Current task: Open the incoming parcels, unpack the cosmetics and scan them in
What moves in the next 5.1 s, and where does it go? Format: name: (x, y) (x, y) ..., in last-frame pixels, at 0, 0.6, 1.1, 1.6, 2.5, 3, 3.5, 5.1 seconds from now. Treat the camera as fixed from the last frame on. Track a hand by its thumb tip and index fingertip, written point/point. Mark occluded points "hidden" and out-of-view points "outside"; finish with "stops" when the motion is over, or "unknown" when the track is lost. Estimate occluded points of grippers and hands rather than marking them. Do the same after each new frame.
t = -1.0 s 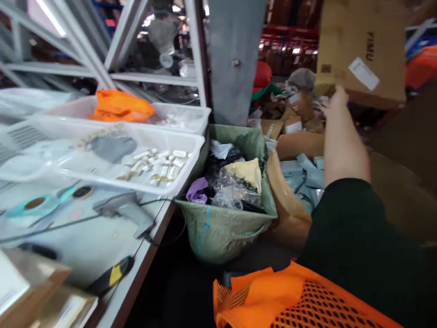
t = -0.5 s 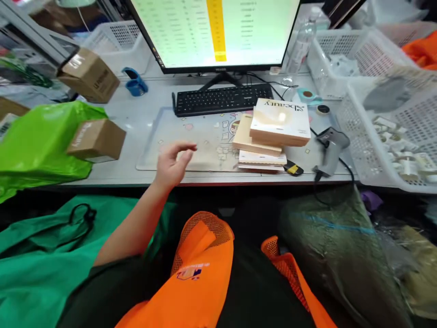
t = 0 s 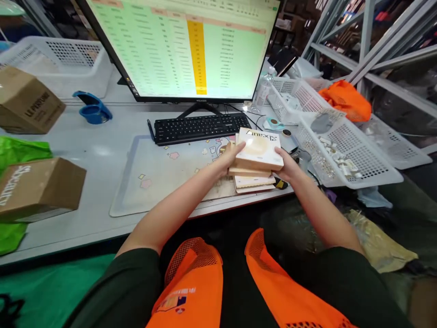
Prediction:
cream Sbeauty cosmetics box: (259, 148) (188, 139) (177, 154) (173, 187) (174, 149) (171, 170) (110, 195) (106, 206)
cream Sbeauty cosmetics box: (258, 166) (195, 164) (214, 144) (253, 155) (252, 161) stops
cream Sbeauty cosmetics box: (244, 171) (244, 171) (244, 171) (244, 171) (244, 171) (244, 171) (244, 171) (163, 168)
gray barcode scanner: (302, 159) (302, 159) (302, 159) (302, 159) (327, 166) hidden hidden (224, 188)
left hand: (246, 142)/(236, 140) (164, 144)/(176, 143) (163, 157)/(170, 147) (162, 207)/(148, 209) (178, 179)/(163, 168) (169, 200)/(176, 198) (125, 213)/(123, 215) (128, 156)/(149, 158)
right hand: (272, 146)/(264, 148) (206, 123)/(194, 123) (214, 167)/(215, 127) (268, 152)/(268, 145) (306, 170)/(308, 168) unknown

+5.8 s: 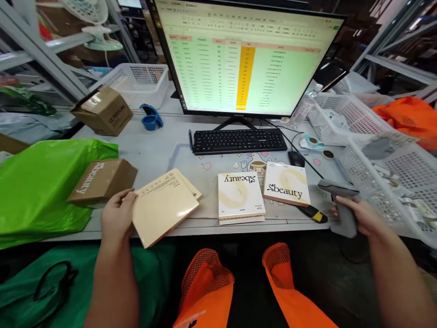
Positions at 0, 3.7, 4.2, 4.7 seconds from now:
gray barcode scanner: (341, 200) hidden hidden (342, 191)
right hand: (331, 197)/(335, 199) (279, 149)/(273, 139) (276, 151)/(274, 140) (299, 181)/(301, 175)

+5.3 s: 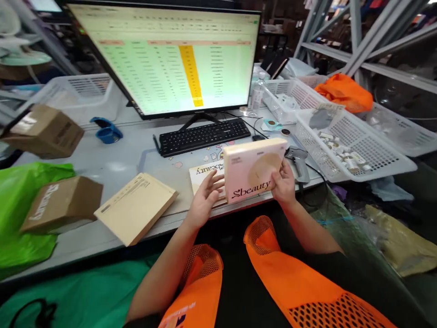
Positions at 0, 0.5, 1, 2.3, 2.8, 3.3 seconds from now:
cream Sbeauty cosmetics box: (254, 169) (225, 186) (204, 198) (125, 253) (151, 230) (172, 211)
left hand: (220, 191)/(220, 175) (202, 202)/(196, 197) unknown
right hand: (272, 170)/(274, 158) (256, 186)/(254, 186) (237, 201)/(236, 200) (227, 143)/(225, 133) (230, 143)/(228, 134) (296, 165)/(304, 163)

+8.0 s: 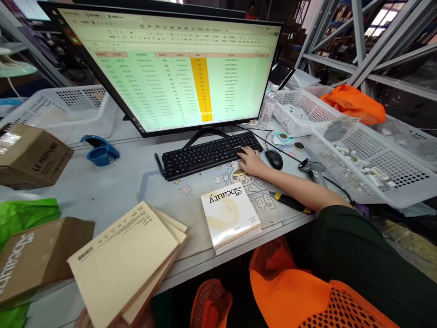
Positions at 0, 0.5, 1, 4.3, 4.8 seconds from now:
small Sbeauty cardboard parcel: (42, 259) (42, 259) (42, 259) (48, 262) (117, 261)
lime green mailer parcel: (24, 219) (24, 219) (24, 219) (24, 219) (32, 277)
right hand: (240, 162)/(237, 153) (239, 161)/(237, 152) (240, 166)/(237, 158) (30, 248)/(59, 217) unknown

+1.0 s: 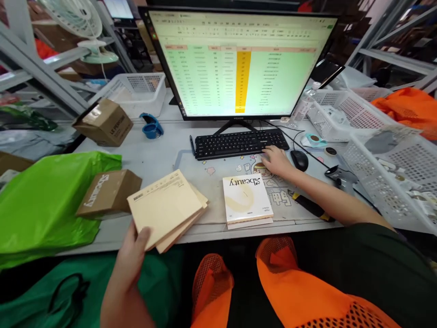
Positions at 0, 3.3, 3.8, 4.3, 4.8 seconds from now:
small Sbeauty cardboard parcel: (109, 193) (114, 196) (155, 208) (207, 223) (206, 207)
lime green mailer parcel: (44, 202) (44, 202) (109, 199) (160, 221) (148, 221)
cardboard parcel with yellow tape: hidden outside (35, 185) (91, 206) (75, 209)
black and yellow utility knife: (311, 206) (311, 206) (306, 205) (302, 205) (296, 204)
left hand: (149, 222)/(146, 212) outside outside (25, 275)/(22, 263) (232, 233)/(220, 211)
right hand: (263, 158)/(262, 151) (108, 181)/(123, 167) unknown

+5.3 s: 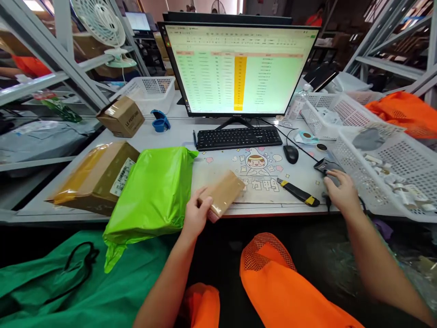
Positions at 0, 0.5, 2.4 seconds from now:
small Sbeauty cardboard parcel: (223, 194) (225, 189) (213, 182)
left hand: (210, 196)/(209, 188) (227, 201)/(219, 185) (216, 198)/(201, 184)
right hand: (329, 179)/(327, 175) (258, 149)/(258, 144) unknown

